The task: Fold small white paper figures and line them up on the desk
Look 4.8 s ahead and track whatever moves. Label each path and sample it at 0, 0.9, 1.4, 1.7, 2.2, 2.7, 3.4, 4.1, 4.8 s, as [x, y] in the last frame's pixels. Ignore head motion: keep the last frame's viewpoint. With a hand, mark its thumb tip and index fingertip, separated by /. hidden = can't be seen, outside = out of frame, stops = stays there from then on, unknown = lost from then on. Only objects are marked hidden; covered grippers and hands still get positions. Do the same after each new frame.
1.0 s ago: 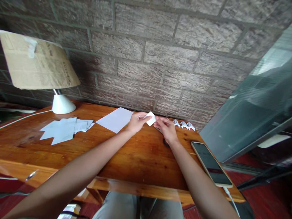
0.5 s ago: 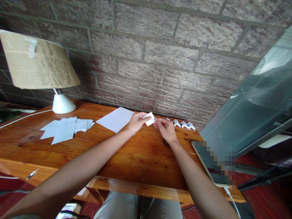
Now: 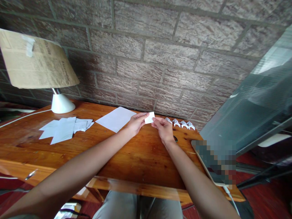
small folded white paper: [150, 117] [150, 117] [148, 117] [148, 117] [147, 117] [149, 117] [152, 121] [152, 123] [151, 124]
left hand: [150, 114]/[150, 114] [149, 113]/[149, 112] [149, 111]/[149, 113] [149, 112]/[148, 112] [148, 111]/[147, 111] [146, 109]/[149, 113] [153, 116]/[153, 116] stops
right hand: [153, 118]/[153, 118] [150, 120]/[152, 120] [149, 122]/[148, 121] [148, 122]/[148, 121] [148, 122]/[148, 121] [150, 121]/[150, 120] [157, 117]/[156, 116] [154, 120]/[155, 119] [154, 120]/[154, 119]

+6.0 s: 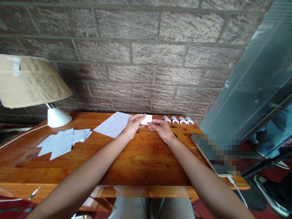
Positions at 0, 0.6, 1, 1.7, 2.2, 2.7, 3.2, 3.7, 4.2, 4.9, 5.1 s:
small folded white paper: [147, 119] [147, 119] [148, 121] [147, 122] [148, 122] [148, 122] [148, 123] [149, 122] [151, 125] stops
left hand: [146, 115]/[146, 117] [146, 115]/[146, 116] [148, 118]/[148, 116] [149, 118]/[148, 115] [149, 117]/[149, 116] [148, 117]/[150, 116] [148, 118]/[151, 118] [150, 119]/[150, 117] [151, 122]/[151, 121] stops
right hand: [147, 124]/[147, 122] [149, 121]/[152, 121] [152, 120]/[152, 116] [151, 122]/[149, 120] [152, 120]/[151, 119] [151, 120]/[152, 120] [151, 121]/[153, 122] [152, 121]/[152, 121] [153, 120]/[151, 119] stops

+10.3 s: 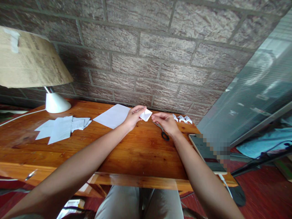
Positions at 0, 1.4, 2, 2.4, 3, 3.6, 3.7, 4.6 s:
small folded white paper: [146, 115] [150, 116] [153, 114] [152, 116] [153, 118] [157, 115] [157, 115] [154, 117]
left hand: [147, 108]/[146, 110] [149, 111]/[149, 113] [147, 108]/[149, 112] [152, 115]/[151, 112] [152, 117]/[152, 117] [145, 110]/[145, 111] [148, 112]/[148, 114] [151, 120]/[149, 121]
right hand: [152, 117]/[151, 117] [151, 120]/[150, 120] [157, 116]/[156, 116] [155, 116]/[153, 117] [157, 116]/[154, 117] [161, 113]/[159, 115] [160, 113]/[158, 115] [156, 115]/[155, 116]

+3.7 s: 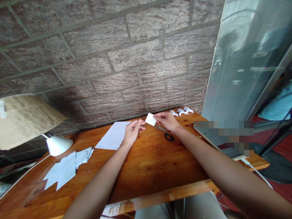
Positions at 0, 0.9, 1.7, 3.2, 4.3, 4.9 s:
left hand: [141, 120]/[143, 121] [147, 127]/[147, 128] [143, 124]/[143, 126] [147, 124]/[147, 124] [144, 123]/[143, 119] [142, 123]/[141, 118]
right hand: [153, 116]/[153, 118] [150, 120]/[150, 121] [155, 114]/[155, 116] [150, 118]/[150, 119] [151, 122]/[149, 121] [146, 131]/[146, 124]

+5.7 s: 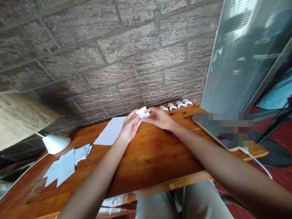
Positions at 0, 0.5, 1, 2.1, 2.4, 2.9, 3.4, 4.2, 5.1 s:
small folded white paper: [143, 113] [144, 116] [144, 113] [145, 119] [143, 119] [144, 118] [142, 120] [139, 120] [142, 119]
left hand: [139, 115]/[137, 109] [138, 114]/[139, 109] [142, 117]/[139, 108] [145, 118]/[142, 114] [143, 117]/[141, 113] [142, 115]/[143, 114] stops
right hand: [143, 120]/[144, 115] [145, 117]/[143, 110] [145, 114]/[145, 109] [146, 116]/[145, 114] [146, 115]/[145, 113] [145, 114]/[146, 114] [145, 117]/[140, 118] [142, 121]/[137, 119] [142, 121]/[141, 117]

